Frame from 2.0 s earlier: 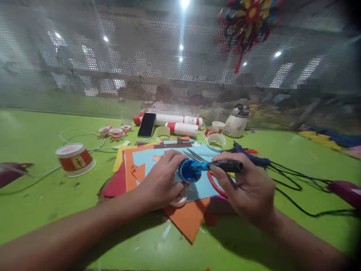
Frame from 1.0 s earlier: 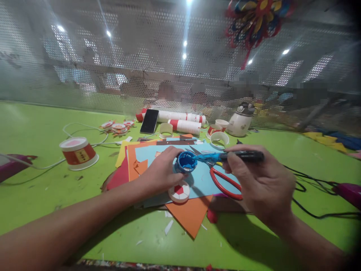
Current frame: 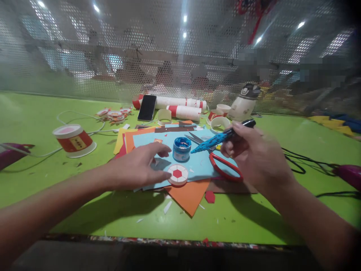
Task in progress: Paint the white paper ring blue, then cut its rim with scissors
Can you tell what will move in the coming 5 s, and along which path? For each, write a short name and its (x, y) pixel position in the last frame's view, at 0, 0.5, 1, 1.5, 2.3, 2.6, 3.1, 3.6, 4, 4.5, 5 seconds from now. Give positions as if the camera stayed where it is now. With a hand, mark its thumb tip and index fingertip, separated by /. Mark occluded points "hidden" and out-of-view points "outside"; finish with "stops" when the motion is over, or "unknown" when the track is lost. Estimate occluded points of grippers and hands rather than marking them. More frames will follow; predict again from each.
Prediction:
black pen with blue-painted tip: (222, 137) (212, 145) (207, 151) (200, 159) stops
left hand: (169, 171)/(170, 153) (179, 183)/(179, 163) (179, 187)/(180, 174) (180, 189)/(178, 175) stops
right hand: (230, 122)/(230, 132) (217, 135)/(217, 148) (207, 146)/(209, 153) (197, 161)/(199, 160) (195, 161)/(197, 160) (195, 162)/(197, 161) (196, 162)/(197, 161) (196, 162)/(197, 161) (200, 158)/(201, 160) (197, 159)/(200, 164) (195, 160)/(199, 162)

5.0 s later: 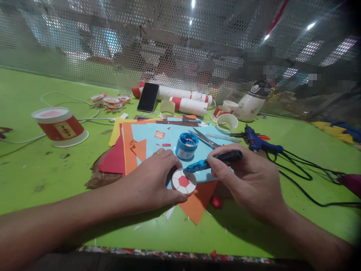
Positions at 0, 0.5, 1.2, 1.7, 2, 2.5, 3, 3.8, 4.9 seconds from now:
left hand: (186, 193)/(180, 177) (188, 194)/(182, 177) (187, 195)/(184, 177) (188, 195)/(185, 177) (189, 195)/(186, 179) (190, 193)/(185, 178) (189, 195)/(187, 173) (188, 197)/(182, 176) (191, 195)/(186, 176)
right hand: (207, 162)/(210, 163) (208, 161)/(211, 167) (216, 157)/(218, 163) (210, 161)/(213, 165) (208, 163)/(211, 166) (207, 163)/(211, 165) (207, 163)/(211, 165) (211, 161)/(215, 165) (207, 166)/(211, 168)

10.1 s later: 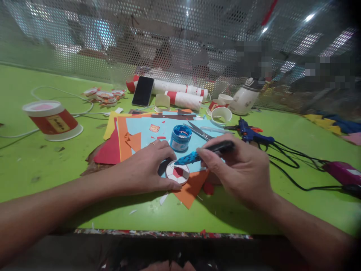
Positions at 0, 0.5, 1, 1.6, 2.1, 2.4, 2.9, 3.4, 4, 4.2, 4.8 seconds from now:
black pen with blue-painted tip: (203, 154) (204, 153) (202, 154) (205, 153) (214, 151) (206, 153) (202, 155) (201, 155) (201, 156) (212, 151) (204, 154)
right hand: (197, 150)/(205, 156) (198, 151)/(205, 156) (197, 151)/(204, 156) (200, 148)/(207, 155) (208, 142)/(218, 155) (200, 149)/(210, 157) (196, 152)/(204, 158) (196, 153)/(202, 158) (196, 154)/(202, 158) (205, 144)/(211, 151) (197, 151)/(206, 157)

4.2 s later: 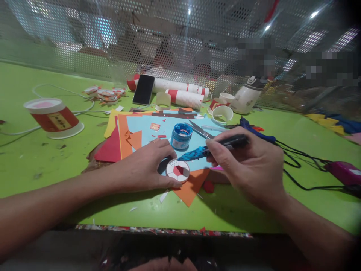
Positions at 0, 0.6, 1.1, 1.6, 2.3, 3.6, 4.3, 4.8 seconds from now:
black pen with blue-painted tip: (212, 149) (203, 152) (203, 153) (203, 153) (226, 135) (207, 145) (201, 150) (199, 151)
left hand: (182, 186)/(174, 165) (181, 184)/(174, 165) (182, 185)/(174, 166) (183, 184)/(175, 166) (183, 183)/(175, 154) (181, 181)/(178, 159) (182, 180)/(178, 162) (182, 180)/(178, 163)
right hand: (205, 142)/(211, 149) (197, 149)/(205, 155) (197, 149)/(203, 154) (195, 151)/(202, 155) (225, 123)/(225, 126) (206, 139)/(207, 143) (199, 150)/(198, 150) (197, 150)/(197, 149)

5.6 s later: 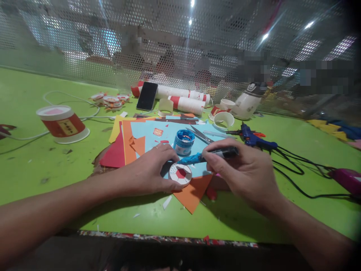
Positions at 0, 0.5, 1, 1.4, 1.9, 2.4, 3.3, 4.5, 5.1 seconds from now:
black pen with blue-painted tip: (207, 157) (207, 156) (220, 149) (224, 122) (194, 125) (195, 125) (216, 139) (204, 156) (204, 156)
right hand: (204, 154)/(205, 154) (203, 155)/(206, 156) (219, 142)/(220, 147) (231, 114)/(229, 118) (185, 121)/(196, 132) (188, 117)/(198, 127) (227, 118)/(222, 135) (206, 153)/(205, 154) (205, 152)/(205, 154)

